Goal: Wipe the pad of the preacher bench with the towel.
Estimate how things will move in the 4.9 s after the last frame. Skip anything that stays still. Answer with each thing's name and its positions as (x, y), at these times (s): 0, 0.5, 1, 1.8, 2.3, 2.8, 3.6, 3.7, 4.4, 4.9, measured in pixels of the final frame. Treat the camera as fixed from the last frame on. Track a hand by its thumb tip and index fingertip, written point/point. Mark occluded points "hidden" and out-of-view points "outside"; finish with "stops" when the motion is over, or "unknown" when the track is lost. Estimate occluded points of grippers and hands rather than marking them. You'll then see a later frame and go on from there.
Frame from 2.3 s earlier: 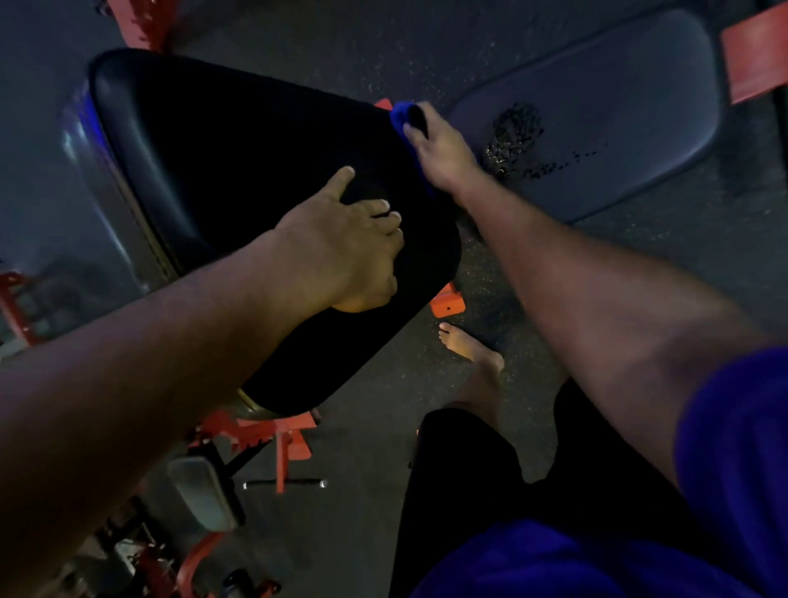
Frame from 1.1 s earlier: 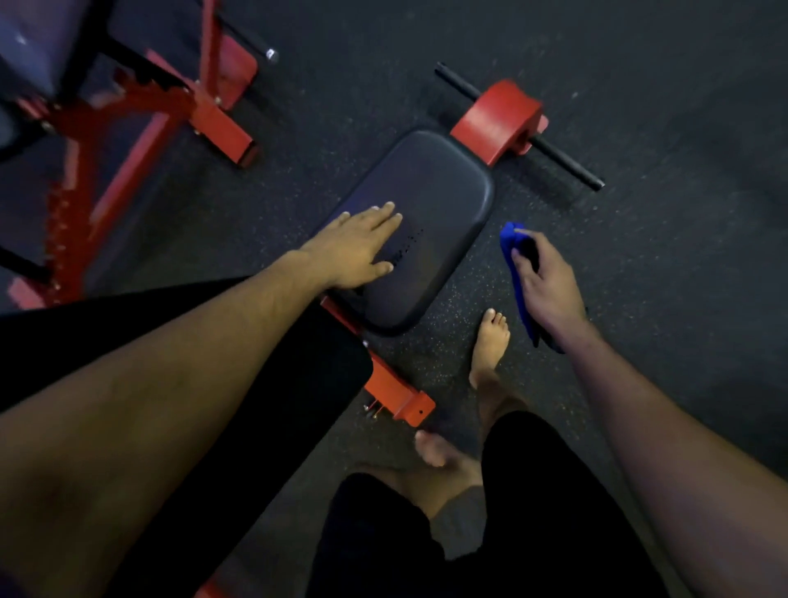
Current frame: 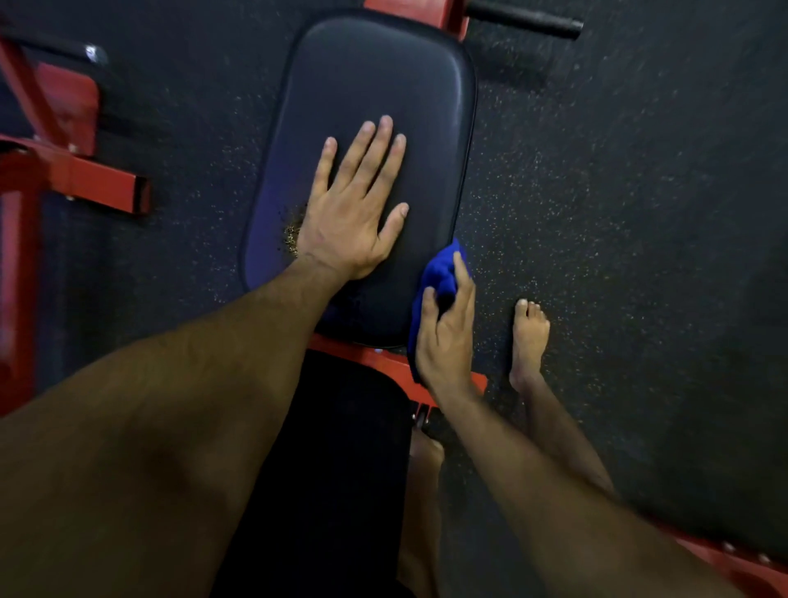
blue and black towel: (436, 290) (463, 132) (437, 279) (498, 113) (341, 43) (448, 63) (356, 46) (330, 42) (341, 38) (345, 41)
right hand: (431, 285)/(452, 254) (464, 91)/(478, 72) (438, 239)/(455, 216) (471, 95)/(473, 56) (287, 19)/(298, 8) (399, 35)/(392, 11) (311, 23)/(319, 12) (286, 24)/(295, 20) (287, 21)/(296, 22) (288, 30)/(296, 32)

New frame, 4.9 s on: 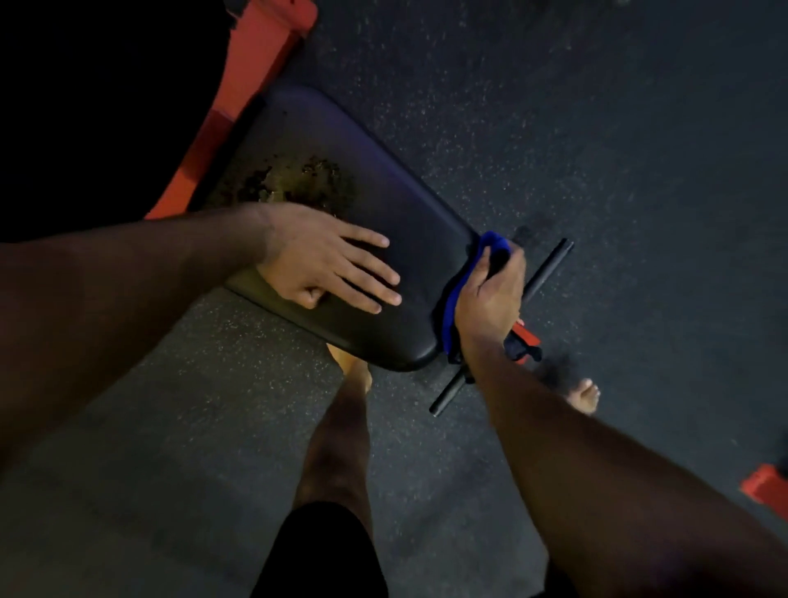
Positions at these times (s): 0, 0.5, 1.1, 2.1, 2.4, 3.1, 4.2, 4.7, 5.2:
blue and black towel: (464, 289) (519, 253) (370, 150) (366, 146) (454, 231) (306, 113) (337, 125) (263, 121) (246, 136)
left hand: (307, 297)/(372, 312) (371, 274)/(334, 228) (372, 268)/(334, 227) (367, 271)/(331, 228) (366, 271)/(330, 227) (305, 252)/(271, 226) (290, 288)/(249, 237) (5, 161)/outside unknown
right hand: (488, 251)/(493, 249) (499, 233)/(492, 203) (360, 150)/(348, 109) (372, 169)/(362, 118) (451, 238)/(441, 193) (301, 120)/(293, 79) (309, 126)/(285, 88) (220, 222)/(189, 191) (227, 235)/(169, 210)

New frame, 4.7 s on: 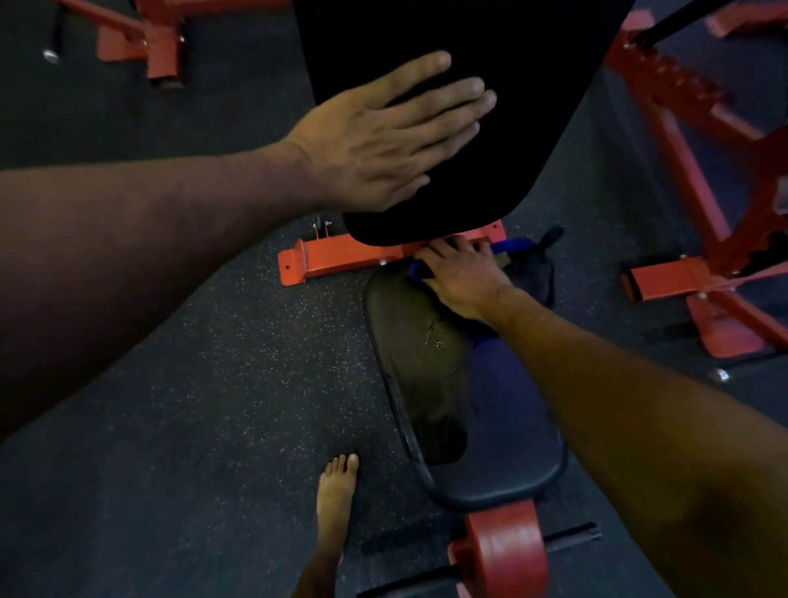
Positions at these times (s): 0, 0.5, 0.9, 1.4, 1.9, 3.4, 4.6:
blue and black towel: (495, 258) (480, 257) (502, 278) (503, 293) (514, 339) (454, 360) (452, 368)
right hand: (417, 282)/(414, 255) (412, 291)/(396, 254) (422, 281)/(430, 250) (487, 295)/(497, 264) (498, 364)/(502, 317) (389, 385)/(391, 331) (412, 400)/(387, 357)

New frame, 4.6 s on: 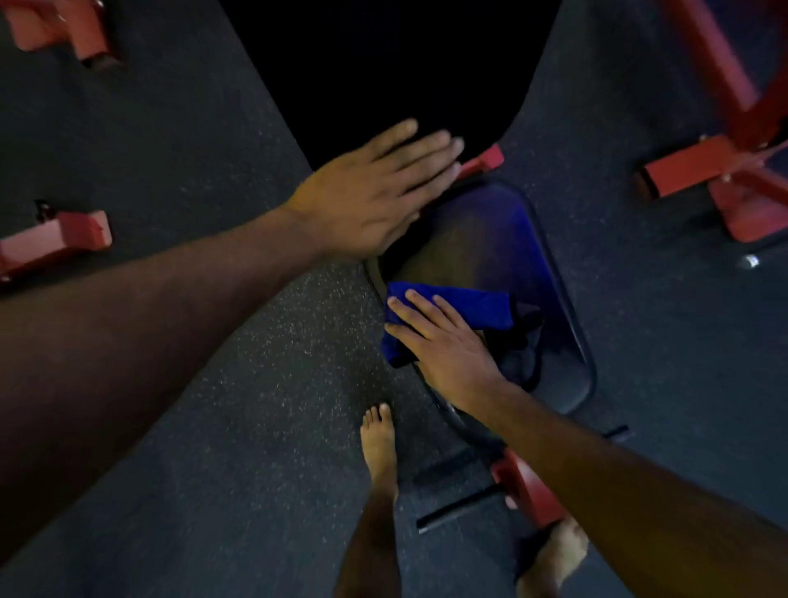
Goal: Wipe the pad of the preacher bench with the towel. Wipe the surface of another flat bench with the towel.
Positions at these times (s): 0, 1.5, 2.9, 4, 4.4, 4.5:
blue and black towel: (465, 316) (587, 391) hidden hidden hidden hidden
left hand: (419, 215)/(452, 162) (448, 321)/(451, 272) unknown
right hand: (431, 354)/(397, 318) (579, 427)/(566, 380) unknown

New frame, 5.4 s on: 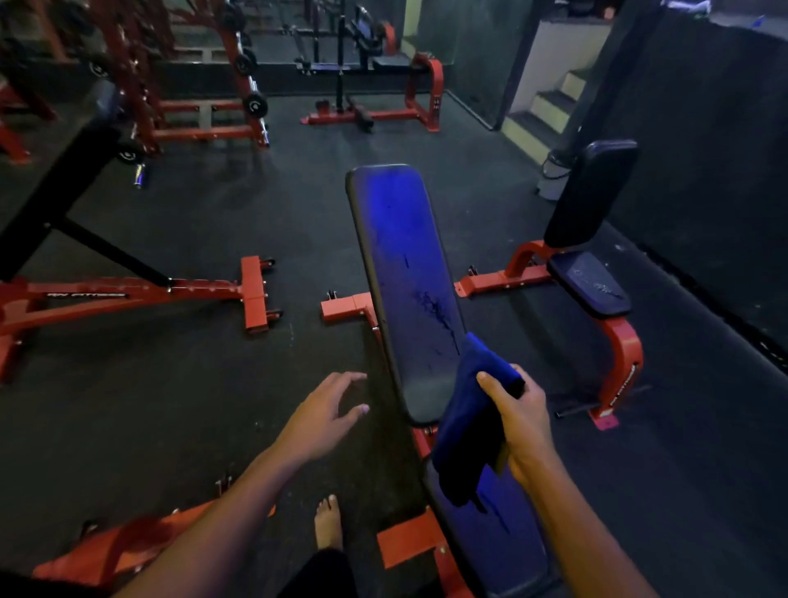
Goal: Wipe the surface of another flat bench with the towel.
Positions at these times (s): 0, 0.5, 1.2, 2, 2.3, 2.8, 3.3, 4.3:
blue and black towel: (474, 417) (422, 270) (465, 195) (385, 160) (348, 164) (393, 160) (365, 162) (456, 198)
left hand: (366, 398)/(367, 368) (366, 250)/(362, 222) (392, 186)/(381, 166) (386, 203)/(378, 186) (385, 202)/(378, 186) (385, 203)/(377, 186) (385, 204)/(377, 187) (403, 209)/(398, 190)
right hand: (475, 370)/(481, 374) (433, 242)/(438, 246) (466, 167)/(472, 170) (381, 160)/(382, 160) (345, 160)/(342, 164) (395, 162)/(383, 159) (365, 163)/(354, 162) (464, 174)/(459, 179)

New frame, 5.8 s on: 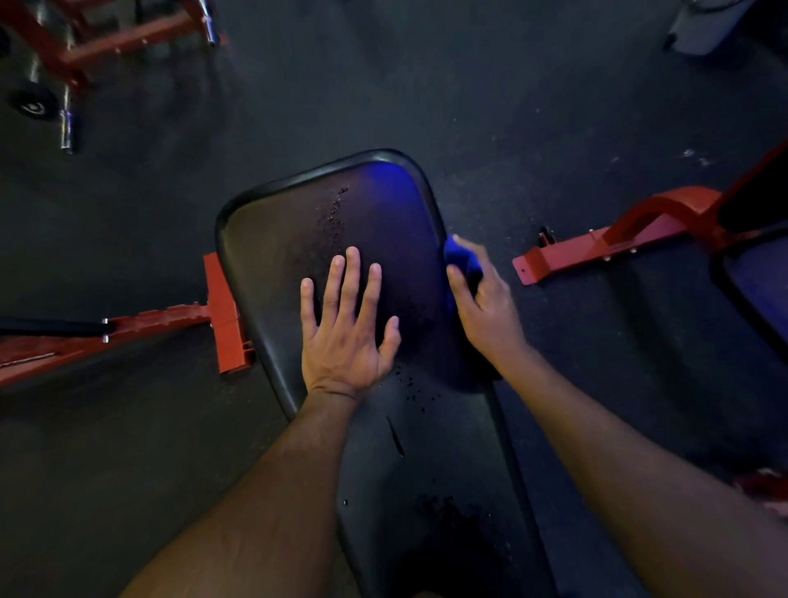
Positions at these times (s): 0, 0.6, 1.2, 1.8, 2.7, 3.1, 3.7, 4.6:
blue and black towel: (463, 269) (451, 229) (429, 167) (484, 335) (503, 383) (480, 318) (583, 514) (542, 516)
left hand: (390, 314)/(368, 263) (388, 314)/(366, 265) (390, 315)/(367, 265) (427, 370)/(443, 322) (427, 369)/(446, 321) (425, 369)/(444, 322) (434, 400)/(458, 349) (438, 469)/(473, 430)
right hand: (454, 273)/(452, 248) (444, 238)/(444, 223) (429, 177)/(430, 170) (484, 328)/(478, 318) (500, 387)/(498, 366) (477, 321)/(481, 310) (581, 507)/(583, 488) (542, 499)/(538, 489)

